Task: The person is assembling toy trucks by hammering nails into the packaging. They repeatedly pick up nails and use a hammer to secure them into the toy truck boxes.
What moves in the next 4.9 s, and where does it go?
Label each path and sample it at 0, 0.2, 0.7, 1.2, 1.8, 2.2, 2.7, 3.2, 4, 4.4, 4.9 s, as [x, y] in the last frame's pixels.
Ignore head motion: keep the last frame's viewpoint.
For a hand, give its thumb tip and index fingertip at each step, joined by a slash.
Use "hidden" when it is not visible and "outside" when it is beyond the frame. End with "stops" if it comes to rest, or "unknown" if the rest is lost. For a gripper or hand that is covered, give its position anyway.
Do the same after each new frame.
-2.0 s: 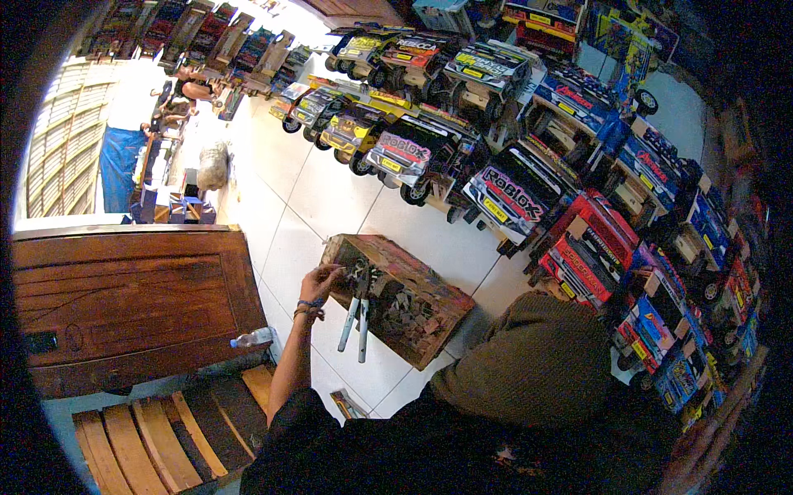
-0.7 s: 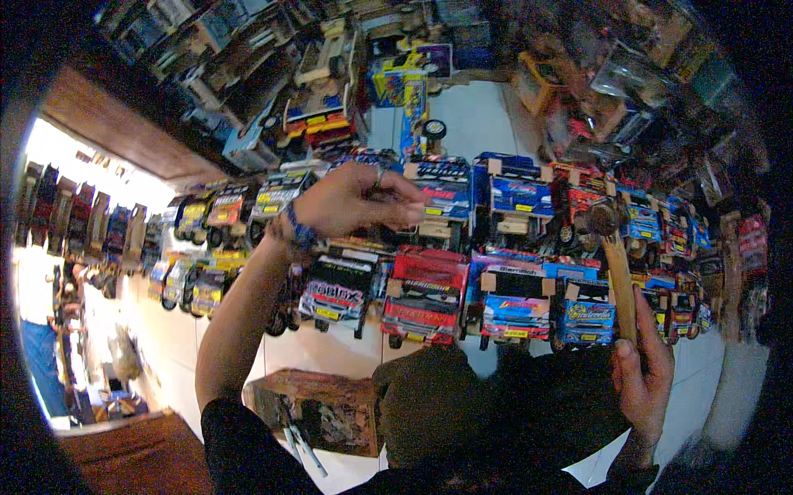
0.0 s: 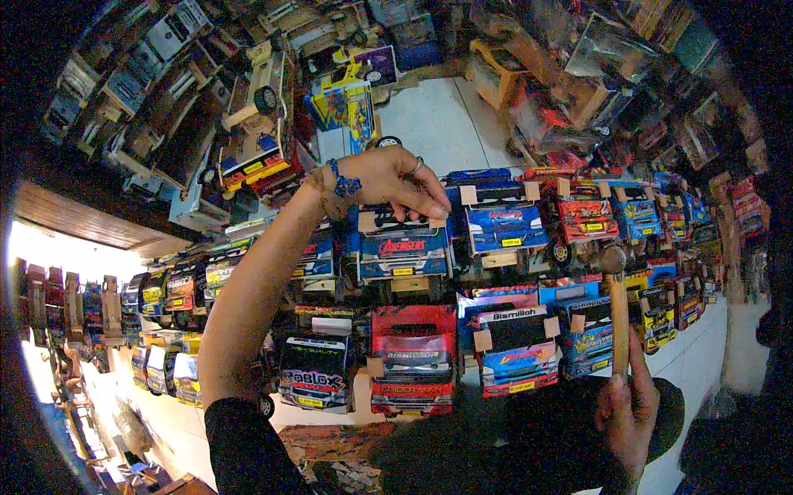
wooden-handled hammer: [619, 319] [603, 313] [544, 285] [487, 260] [483, 259] [475, 261] [483, 256] [476, 263] [471, 263] [487, 263] [688, 249]
left hand: [442, 215]/[440, 214] [441, 215]/[439, 213] [438, 211]/[443, 209] [437, 208]/[444, 206] [436, 209]/[442, 204] [438, 209]/[446, 207] [437, 207]/[442, 204] [438, 211]/[445, 207] [438, 211]/[446, 207] [439, 207]/[444, 204] [443, 194]/[446, 189]
right hand: [615, 375]/[629, 333] [602, 371]/[616, 328] [551, 351]/[565, 298] [510, 316]/[509, 265] [511, 314]/[505, 267] [510, 318]/[499, 271] [508, 312]/[503, 265] [514, 313]/[502, 268] [508, 315]/[499, 268] [505, 319]/[498, 266] [679, 321]/[694, 275]

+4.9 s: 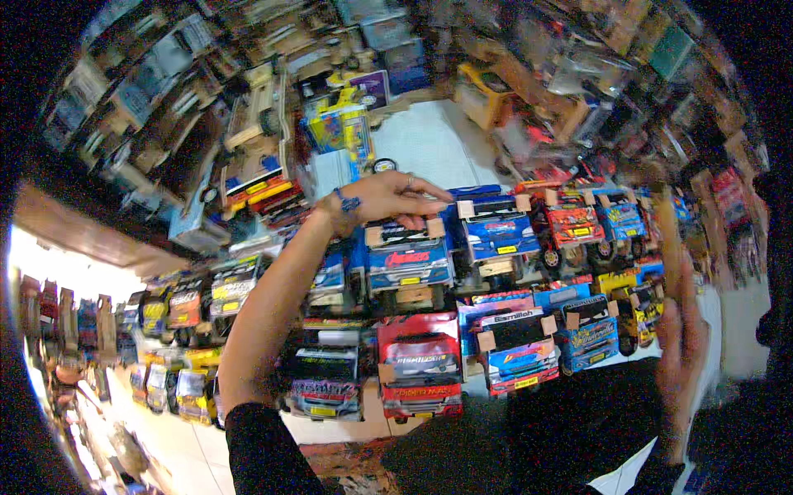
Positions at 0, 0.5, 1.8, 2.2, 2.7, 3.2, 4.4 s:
wooden-handled hammer: [669, 241] hidden hidden [621, 291] [620, 307] [635, 264] [438, 264]
small tan wooden tab: hidden hidden outside [274, 439] [384, 372] [280, 275] hidden
left hand: [441, 210]/[443, 206] [266, 452]/[273, 447] outside/[252, 489] [278, 451]/[268, 433] [369, 381]/[376, 352] [279, 275]/[281, 264] [286, 246]/[286, 237]
right hand: [667, 306]/[677, 264] [652, 316]/[650, 273] [636, 330]/[632, 289] [641, 325]/[638, 290] [636, 343]/[631, 305] [647, 312]/[644, 276] [487, 304]/[457, 251]

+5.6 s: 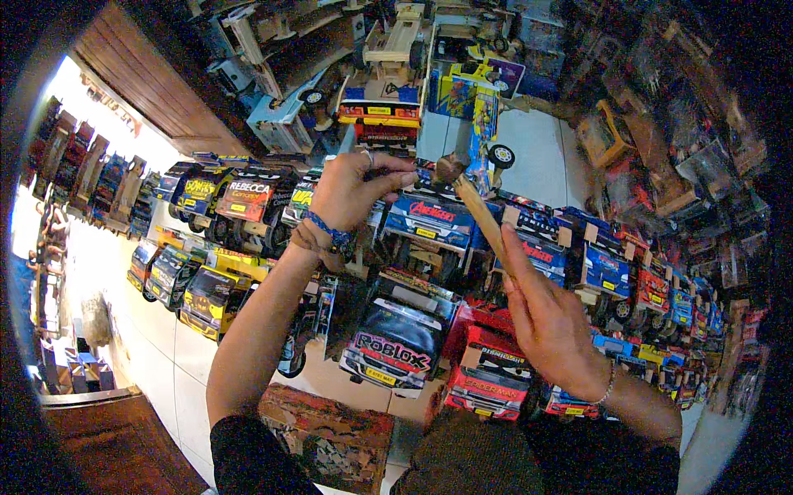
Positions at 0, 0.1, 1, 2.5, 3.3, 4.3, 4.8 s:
wooden-handled hammer: [488, 225] [475, 235] [492, 220] [662, 277] [673, 302] [657, 306] [657, 284]
left hand: [408, 178]/[408, 171] [408, 178]/[407, 172] [410, 177]/[407, 171] [403, 179]/[399, 174] [274, 431]/[269, 421] [263, 441]/[263, 433] [247, 434]/[251, 437]
right hand: [511, 294]/[511, 231] [508, 298]/[507, 235] [504, 290]/[518, 228] [665, 346]/[682, 288] [675, 346]/[684, 293] [663, 357]/[666, 302] [665, 334]/[668, 301]

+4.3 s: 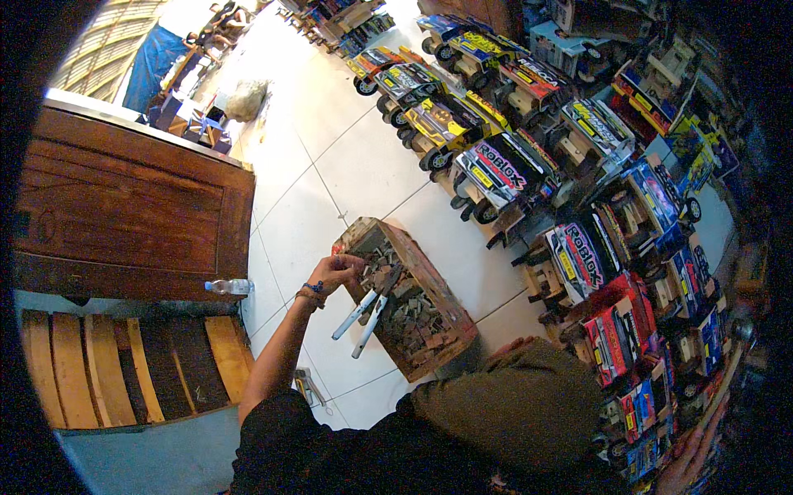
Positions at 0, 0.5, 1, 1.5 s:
wooden-handled hammer: [725, 384] [720, 390] [713, 395] [656, 443]
small tan wooden tab: hidden [350, 254] [565, 228] hidden
left hand: [357, 267]/[361, 262] [354, 251]/[352, 256] [565, 229]/[579, 209] [641, 360]/[643, 352]
right hand: [706, 424]/[728, 390] [697, 434]/[714, 413] [686, 443]/[708, 412] [625, 485]/[653, 458]

